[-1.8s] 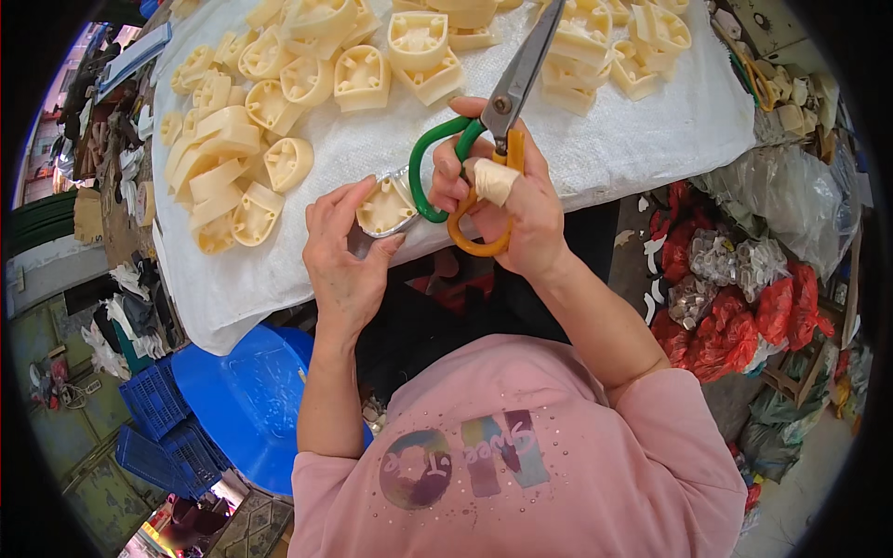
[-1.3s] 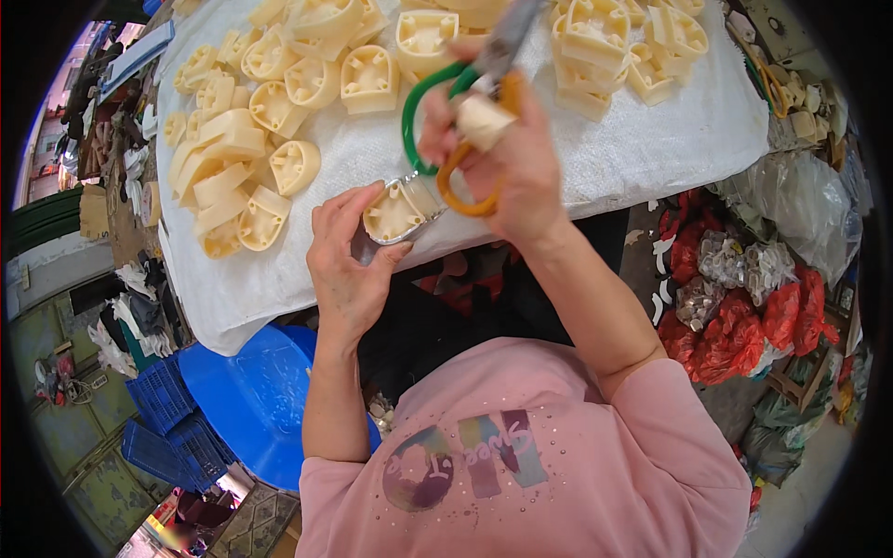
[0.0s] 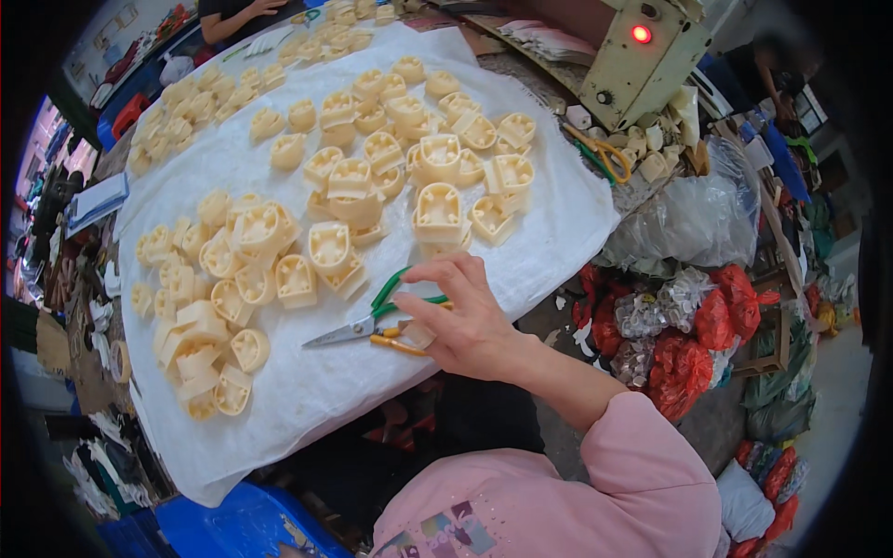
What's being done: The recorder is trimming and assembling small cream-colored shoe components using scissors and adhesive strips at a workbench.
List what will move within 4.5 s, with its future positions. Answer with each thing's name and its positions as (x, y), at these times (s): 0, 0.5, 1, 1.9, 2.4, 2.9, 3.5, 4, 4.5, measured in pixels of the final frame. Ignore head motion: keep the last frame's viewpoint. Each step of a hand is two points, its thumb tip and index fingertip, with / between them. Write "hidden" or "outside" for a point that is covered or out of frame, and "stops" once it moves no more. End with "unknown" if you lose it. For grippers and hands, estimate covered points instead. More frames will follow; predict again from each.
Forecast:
white and silver adhesive strip: hidden hidden hidden (479, 35) (310, 394) (299, 407) (296, 405) (300, 403) (296, 394)
white adhesive strip: hidden hidden hidden (479, 37) (310, 397) (299, 410) (296, 408) (301, 406) (316, 400)
left hand: (256, 531)/(243, 536) (294, 415)/(291, 400) (306, 392)/(304, 373) (318, 391)/(315, 377) (289, 399)/(284, 383) (270, 432)/(254, 416) (285, 442)/(282, 433) (295, 437)/(291, 430) (329, 417)/(322, 410)
right hand: (413, 328)/(401, 303) (547, 85)/(556, 68) (538, 46)/(553, 37) (513, 49)/(499, 22) (383, 362)/(349, 356) (344, 406)/(338, 399) (347, 401)/(338, 395) (346, 392)/(341, 388) (343, 380)/(331, 377)

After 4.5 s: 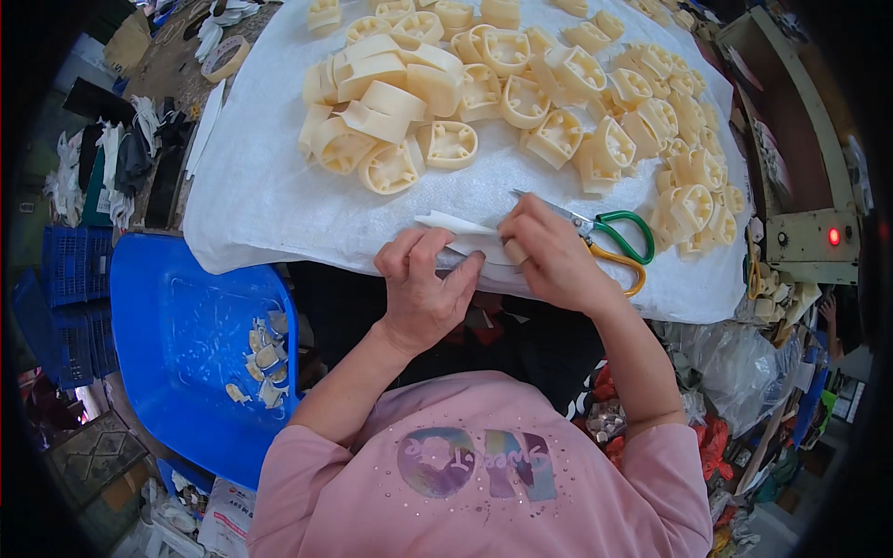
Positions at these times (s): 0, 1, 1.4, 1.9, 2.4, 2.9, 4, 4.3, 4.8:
cream plastic shoe heel: (389, 166) (389, 166) (389, 166) (472, 173) (512, 196) (525, 299) (502, 293) (504, 284) (495, 281)
white and silver adhesive strip: (458, 225) (392, 237) (352, 247) (335, 242) (386, 231) (440, 250) (444, 275) (453, 263) (464, 276)
left hand: (466, 271)/(479, 260) (374, 237)/(407, 211) (332, 247)/(367, 217) (311, 245)/(345, 212) (362, 230)/(394, 204) (444, 253)/(488, 228) (445, 274)/(487, 247) (431, 266)/(453, 239) (451, 279)/(464, 267)
right hand: (518, 252)/(517, 240) (481, 182)/(469, 150) (445, 196)/(422, 164) (491, 204)/(490, 165) (541, 215)/(520, 169) (529, 295)/(556, 280) (503, 300)/(522, 275) (509, 306)/(512, 283) (512, 315)/(496, 289)

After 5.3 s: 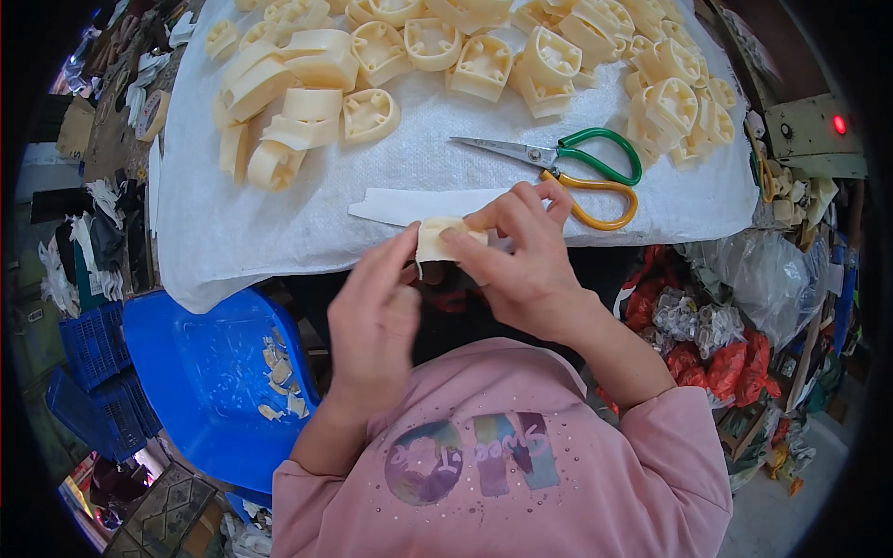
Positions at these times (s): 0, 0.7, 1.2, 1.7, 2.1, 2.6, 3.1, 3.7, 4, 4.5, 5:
cream plastic shoe heel: (449, 240) (449, 268) (453, 274) (458, 284) (464, 298) (433, 244) (463, 283) (465, 272) (457, 262) (475, 272) (487, 268)
white and silver adhesive strip: (421, 251) (437, 253) (433, 269) (438, 263) (457, 287) (483, 320) (492, 246) (487, 249) (476, 247) (472, 255) (467, 263)
left hand: (412, 276)/(405, 226) (440, 266)/(468, 254) (434, 297)/(426, 269) (441, 276)/(431, 265) (445, 271)/(431, 288) (427, 278)/(425, 276) (450, 307)/(443, 315) (459, 304)/(458, 319) (448, 286)/(439, 288) (461, 290)/(464, 292) (484, 279)/(464, 267)
right hand: (474, 270)/(444, 247) (479, 284)/(450, 272) (482, 285)/(454, 262) (491, 292)/(455, 266) (502, 299)/(456, 282) (475, 316)/(447, 277) (544, 250)/(519, 228) (515, 287)/(491, 258) (513, 269)/(482, 236) (481, 279)/(457, 216) (515, 260)/(500, 240)

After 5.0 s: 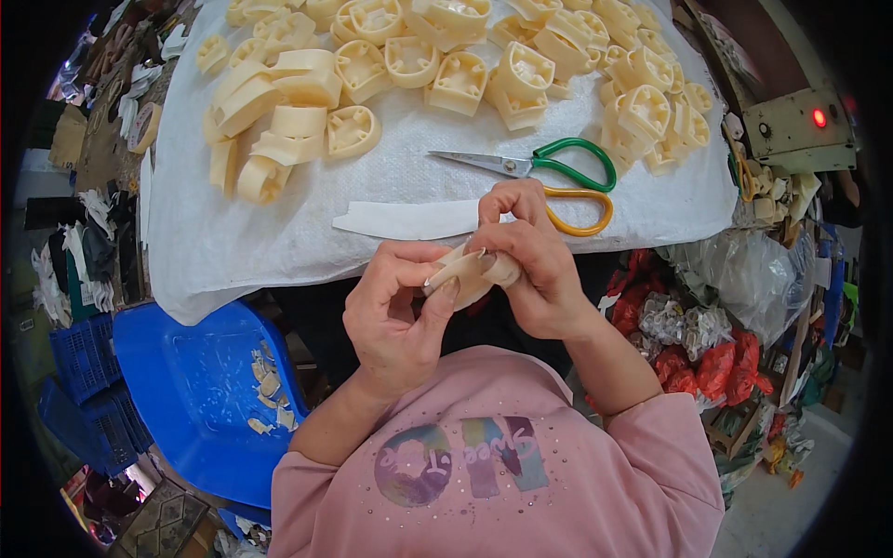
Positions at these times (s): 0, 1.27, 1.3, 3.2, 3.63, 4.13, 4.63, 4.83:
cream plastic shoe heel: (462, 275) (468, 271) (465, 276) (440, 275) (438, 256) (463, 250) (468, 280) (461, 277)
white and silver adhesive strip: (444, 271) (438, 312) (436, 313) (443, 239) (406, 257) (472, 239) (451, 309) (458, 312)
left hand: (460, 285)/(441, 275) (442, 296)/(463, 224) (439, 282)/(466, 211) (384, 234)/(424, 222) (335, 236)/(413, 192) (488, 298)/(424, 202) (448, 296)/(461, 233) (465, 296)/(457, 234)
right hand: (490, 267)/(474, 247) (475, 306)/(487, 203) (469, 313)/(482, 216) (465, 279)/(435, 224) (478, 264)/(448, 205) (469, 261)/(467, 209) (484, 241)/(484, 242) (473, 245)/(477, 237)

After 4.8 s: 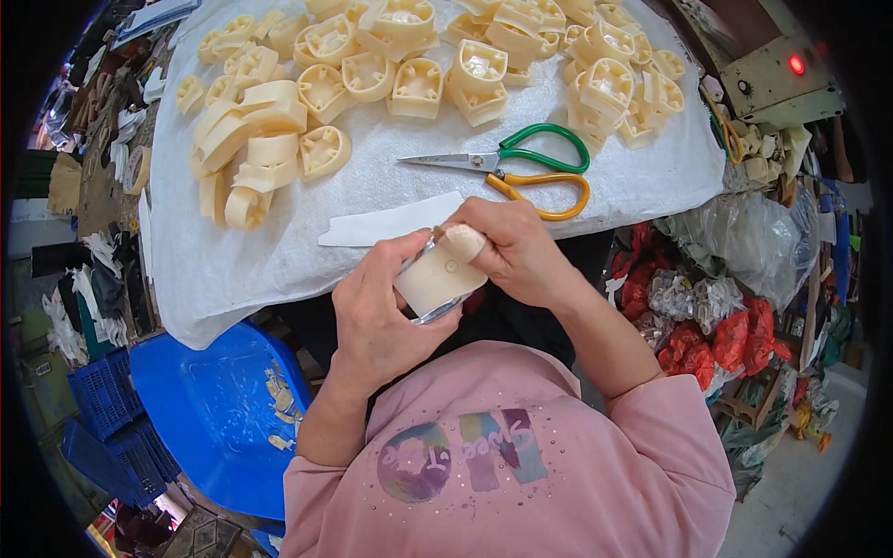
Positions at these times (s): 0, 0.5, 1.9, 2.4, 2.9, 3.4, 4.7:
cream plastic shoe heel: (440, 276) (446, 260) (463, 278) (466, 298) (417, 274) (414, 270) (439, 298)
white and silver adhesive strip: (441, 310) (452, 293) (436, 275) (491, 312) (441, 272) (438, 257) (450, 273)
left hand: (449, 294)/(429, 235) (456, 271)/(428, 218) (435, 301)/(414, 278) (441, 306)/(443, 308) (406, 294)/(405, 294) (407, 297)/(423, 299) (444, 338)/(432, 265)
right hand: (447, 244)/(452, 236) (461, 224)/(445, 208) (463, 219)/(445, 235) (443, 246)/(429, 262) (488, 246)/(461, 233) (464, 275)/(452, 298) (494, 255)/(492, 265)

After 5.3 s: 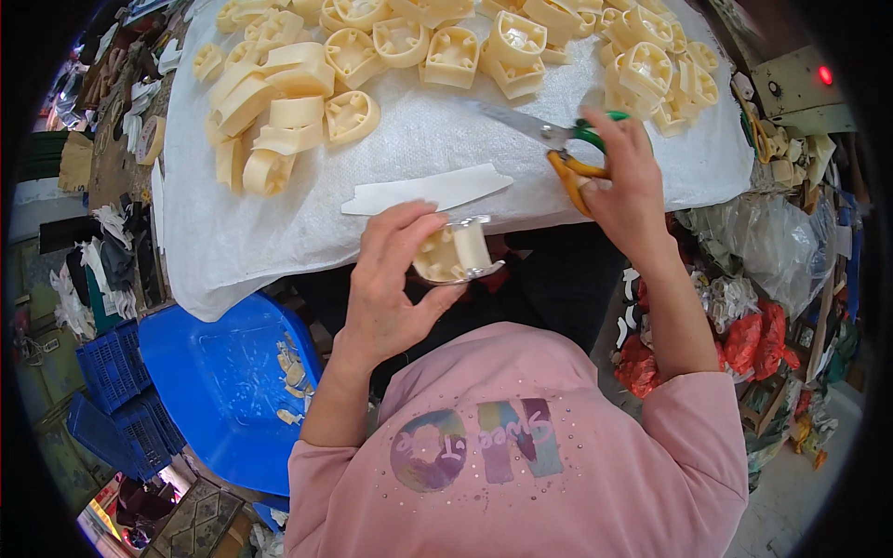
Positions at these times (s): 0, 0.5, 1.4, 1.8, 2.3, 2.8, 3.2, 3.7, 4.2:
scissors with green and yellow handles: (561, 138) (601, 216) (546, 293) (551, 297) (590, 276) (586, 269) (587, 261) (657, 174) (659, 172)
cream plastic shoe heel: (453, 252) (418, 232) (473, 235) (456, 225) (441, 219) (456, 230) (460, 228) (513, 192) (514, 181)
white and silver adhesive strip: (453, 279) (418, 264) (486, 206) (447, 257) (452, 248) (452, 259) (455, 257) (496, 223) (504, 206)
left hand: (455, 282)/(441, 218) (426, 264)/(407, 197) (479, 258)/(471, 203) (462, 253)/(445, 192) (457, 258)/(431, 180) (459, 262)/(454, 192) (457, 259)/(456, 191) (504, 220)/(510, 158) (492, 210)/(517, 150)
right hand: (583, 173)/(578, 115) (569, 247)/(587, 186) (546, 331)/(533, 286) (552, 329)/(540, 292) (582, 313)/(588, 251) (604, 281)/(596, 239) (606, 272)/(603, 235) (671, 232)/(660, 161) (659, 212)/(652, 141)

